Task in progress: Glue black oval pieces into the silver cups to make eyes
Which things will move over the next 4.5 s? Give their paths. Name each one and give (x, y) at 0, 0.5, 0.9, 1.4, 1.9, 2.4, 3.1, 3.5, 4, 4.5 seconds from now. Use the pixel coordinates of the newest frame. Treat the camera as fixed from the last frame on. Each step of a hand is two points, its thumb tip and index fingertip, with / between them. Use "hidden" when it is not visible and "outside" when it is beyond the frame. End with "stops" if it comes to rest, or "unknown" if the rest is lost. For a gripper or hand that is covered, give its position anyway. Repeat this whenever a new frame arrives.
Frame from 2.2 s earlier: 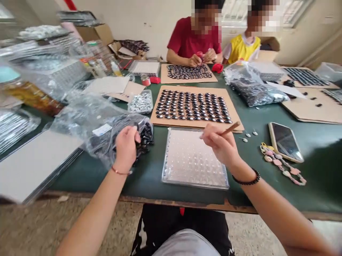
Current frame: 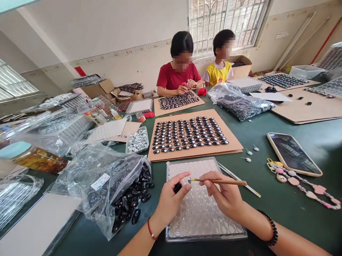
wooden picker stick: (219, 182) (231, 167) (204, 173) (205, 183) (213, 176) (222, 174) (220, 184) (216, 191) (213, 191) (215, 170)
black oval piece: (178, 187) (139, 144) (155, 158) (180, 179) (175, 179) (177, 179) (188, 185) (189, 186) (190, 186) (187, 190)
left hand: (190, 184)/(190, 176) (148, 143)/(145, 138) unknown
right hand: (206, 183)/(201, 182) (221, 166)/(214, 167) (199, 175)/(197, 175) (199, 181)/(194, 180) (207, 177)/(200, 178) (212, 173)/(205, 174) (211, 186)/(202, 187) (206, 191)/(200, 193) (203, 190)/(198, 193) (210, 169)/(212, 184)

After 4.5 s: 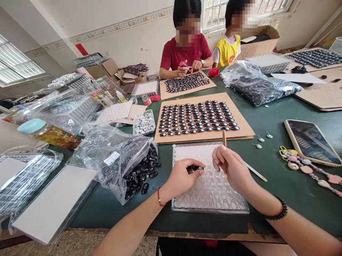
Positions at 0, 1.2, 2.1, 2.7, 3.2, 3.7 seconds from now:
wooden picker stick: (225, 151) (210, 151) (210, 152) (241, 91) (224, 91) (251, 124)
black oval piece: (193, 169) (198, 157) (197, 158) (230, 102) hidden hidden
left hand: (205, 170)/(206, 167) (198, 161)/(196, 161) (197, 162)/(194, 167) (194, 160)/(195, 153) (197, 157)/(197, 161) (163, 173)/(167, 170)
right hand: (220, 150)/(220, 165) (202, 159)/(201, 159) (202, 159)/(200, 159) (232, 104)/(231, 104) (223, 98)/(222, 99) (246, 130)/(245, 135)

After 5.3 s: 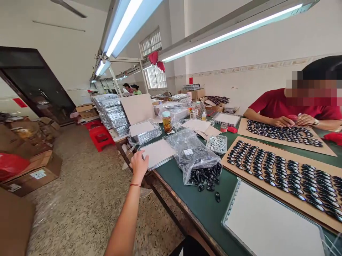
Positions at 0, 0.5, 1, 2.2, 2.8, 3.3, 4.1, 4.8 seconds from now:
grey cardboard sheet: (273, 226) (273, 226) (273, 226) (273, 226) (273, 226) (273, 226) (259, 223) (341, 222)
stack of cardboard sheets and empty trays: (157, 154) (156, 154) (175, 162) (237, 223) (243, 231) (239, 224) (205, 145) (241, 158)
left hand: (147, 153)/(145, 149) (144, 158)/(146, 158) (160, 168)/(163, 162) (204, 192)/(201, 183) (210, 198)/(208, 187) (206, 196)/(206, 191) (195, 148)/(195, 143) (233, 155)/(229, 150)

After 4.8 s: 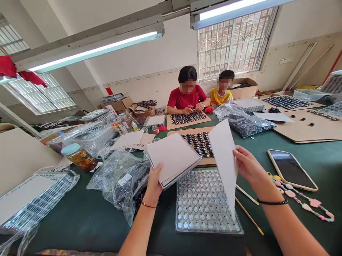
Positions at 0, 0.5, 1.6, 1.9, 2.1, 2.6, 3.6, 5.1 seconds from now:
grey cardboard sheet: (224, 164) (194, 163) (206, 155) (211, 147) (223, 153) (218, 200) (207, 203) (199, 162)
stack of cardboard sheets and empty trays: (173, 159) (187, 169) (181, 168) (185, 165) (182, 160) (178, 159) (180, 159) (188, 170)
left hand: (164, 163)/(161, 159) (177, 169)/(175, 163) (173, 169)/(173, 164) (171, 168)/(172, 165) (166, 166)/(164, 161) (167, 166)/(163, 160) (167, 167)/(166, 161) (175, 169)/(173, 163)
right hand: (233, 152)/(231, 151) (214, 157)/(216, 160) (222, 157)/(222, 158) (225, 155)/(224, 154) (223, 155)/(221, 154) (208, 162)/(208, 165) (210, 163)/(211, 169) (217, 158)/(214, 158)

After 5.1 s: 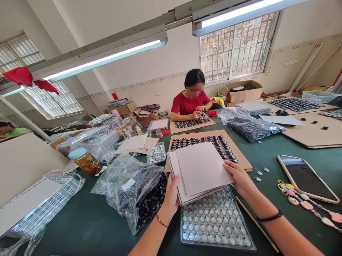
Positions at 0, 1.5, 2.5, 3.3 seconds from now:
grey cardboard sheet: (204, 168) (196, 172) (197, 172) (72, 195)
stack of cardboard sheets and empty trays: (193, 176) (198, 176) (198, 174) (75, 198)
left hand: (180, 175)/(178, 168) (178, 173)/(181, 169) (182, 176)/(180, 171) (69, 217)/(69, 212)
right hand: (223, 165)/(221, 164) (218, 167)/(217, 166) (216, 168)/(212, 168) (218, 170)/(211, 169)

